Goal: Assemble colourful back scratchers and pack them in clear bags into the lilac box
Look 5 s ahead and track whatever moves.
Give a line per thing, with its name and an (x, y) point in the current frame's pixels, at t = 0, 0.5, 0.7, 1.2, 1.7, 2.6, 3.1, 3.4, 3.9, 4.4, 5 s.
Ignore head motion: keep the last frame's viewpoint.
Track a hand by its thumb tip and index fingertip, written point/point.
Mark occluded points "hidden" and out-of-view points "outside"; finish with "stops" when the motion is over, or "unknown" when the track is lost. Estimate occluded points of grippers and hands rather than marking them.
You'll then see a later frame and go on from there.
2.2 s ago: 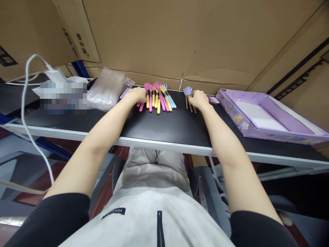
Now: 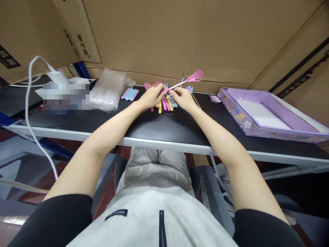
pink back scratcher with metal shaft: (180, 84) (186, 77) (187, 76) (189, 76) (189, 77) (190, 79) (192, 83) (193, 83) (201, 83) (204, 80) (205, 78)
pink handle grip: (163, 92) (171, 88) (172, 87) (174, 87) (176, 87) (176, 89) (175, 93) (177, 94) (182, 96) (184, 94) (186, 93)
left hand: (166, 91)/(165, 93) (172, 89)/(171, 91) (174, 88)/(173, 90) (175, 88)/(173, 87) (175, 88)/(174, 87) (174, 92)/(172, 90) (174, 95)/(170, 94) (174, 97)/(171, 95) (181, 99)/(178, 99) (187, 95)/(181, 104) (189, 91)/(179, 100)
right hand: (164, 89)/(168, 94) (167, 75)/(178, 87) (169, 72)/(179, 85) (174, 69)/(182, 84) (175, 71)/(183, 83) (177, 74)/(184, 83) (177, 74)/(181, 87) (181, 66)/(188, 84) (191, 60)/(198, 81) (203, 67)/(201, 79) (201, 62)/(203, 77)

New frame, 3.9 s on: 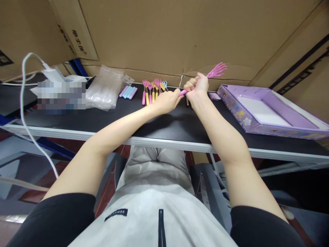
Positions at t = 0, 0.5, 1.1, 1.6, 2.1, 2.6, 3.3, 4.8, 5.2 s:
pink back scratcher with metal shaft: (200, 80) (203, 77) (205, 75) (206, 75) (208, 76) (209, 75) (221, 81) (194, 95) (193, 93)
pink handle grip: (181, 93) (184, 92) (185, 90) (185, 90) (184, 90) (182, 91) hidden (137, 88) (138, 89)
left hand: (181, 97)/(177, 97) (187, 92)/(180, 102) (189, 88)/(178, 98) (186, 88)/(175, 99) (185, 89)/(173, 99) (184, 89)/(171, 98) unknown
right hand: (191, 56)/(197, 78) (203, 63)/(201, 76) (201, 58)/(203, 74) (203, 55)/(205, 73) (202, 55)/(208, 73) (205, 57)/(209, 74) (210, 61)/(213, 71) (193, 92)/(191, 91) (191, 90)/(191, 87)

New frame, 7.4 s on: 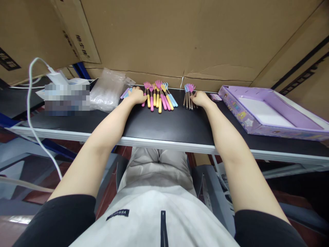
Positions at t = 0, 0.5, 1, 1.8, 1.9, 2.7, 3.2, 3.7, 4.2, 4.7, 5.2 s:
pink back scratcher with metal shaft: (145, 94) (145, 91) (145, 92) (146, 91) (146, 91) (169, 80) (183, 82) (186, 79) (187, 80) (187, 81) (196, 82)
pink handle grip: (143, 102) (144, 100) (143, 99) (143, 99) (143, 99) (159, 90) (170, 90) (174, 88) (176, 88) (176, 88) (177, 92)
left hand: (146, 96)/(143, 98) (145, 94)/(143, 91) (146, 94)/(144, 97) (145, 92)/(143, 98) (145, 92)/(143, 100) (161, 88)/(158, 89) (171, 92)/(167, 95) (175, 88)/(170, 94) (176, 90)/(171, 91) (178, 90)/(173, 94) (176, 94)/(172, 97)
right hand: (191, 97)/(191, 100) (192, 95)/(193, 94) (191, 93)/(193, 93) (193, 94)/(193, 93) (193, 94)/(193, 94) (173, 85)/(178, 89) (170, 72)/(178, 86) (173, 69)/(182, 82) (175, 71)/(185, 81) (177, 73)/(187, 81) (190, 70)/(194, 80)

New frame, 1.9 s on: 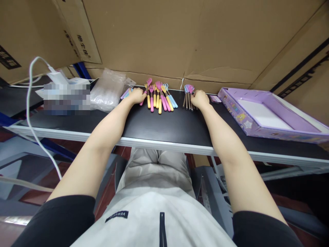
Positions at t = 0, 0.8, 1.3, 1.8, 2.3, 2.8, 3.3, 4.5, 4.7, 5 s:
pink back scratcher with metal shaft: (146, 91) (169, 82) (183, 83) (187, 81) (187, 81) (187, 82) (196, 83) (199, 83) (200, 83) (216, 84)
pink handle grip: (143, 99) (159, 90) (171, 91) (174, 89) (176, 89) (177, 90) (177, 93) (176, 93) (176, 93) (170, 91)
left hand: (145, 92)/(143, 100) (161, 89)/(159, 90) (171, 93)/(167, 96) (175, 90)/(170, 95) (176, 91)/(171, 92) (178, 92)/(173, 95) (176, 96)/(172, 98) (174, 94)/(169, 98) (175, 95)/(169, 98) (170, 92)/(163, 96)
right hand: (193, 96)/(193, 95) (173, 86)/(178, 90) (170, 73)/(178, 87) (173, 71)/(183, 83) (175, 72)/(185, 82) (177, 74)/(187, 83) (190, 72)/(194, 82) (201, 70)/(198, 83) (201, 70)/(197, 82) (217, 80)/(215, 85)

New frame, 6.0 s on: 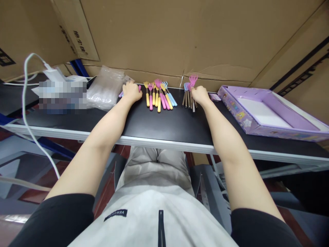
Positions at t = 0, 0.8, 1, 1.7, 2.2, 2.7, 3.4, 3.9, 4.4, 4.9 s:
right hand: (188, 86)/(191, 92) (190, 92)/(193, 93) (190, 96)/(192, 94) (189, 93)/(188, 93) (188, 94)/(189, 91) (183, 97)/(184, 95) (185, 97)/(185, 93) (181, 98)/(184, 92) (180, 98)/(183, 90) (180, 93)/(182, 89)

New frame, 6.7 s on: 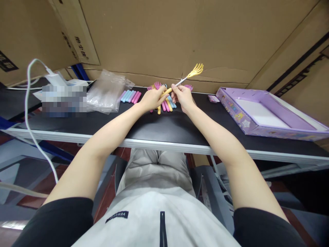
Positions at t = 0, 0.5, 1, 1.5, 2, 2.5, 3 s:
yellow back scratcher: (179, 82) (182, 79) (183, 79) (184, 80) (184, 80) (185, 79) (194, 70)
left hand: (166, 95)/(165, 93) (171, 92)/(169, 94) (173, 91)/(170, 92) (173, 91)/(171, 93) (173, 91)/(171, 91) (174, 92)/(171, 92) (180, 88)/(177, 88)
right hand: (166, 79)/(173, 91) (171, 75)/(177, 87) (171, 72)/(181, 84) (173, 72)/(181, 84) (176, 72)/(183, 83) (179, 75)/(184, 83) (190, 61)/(196, 71)

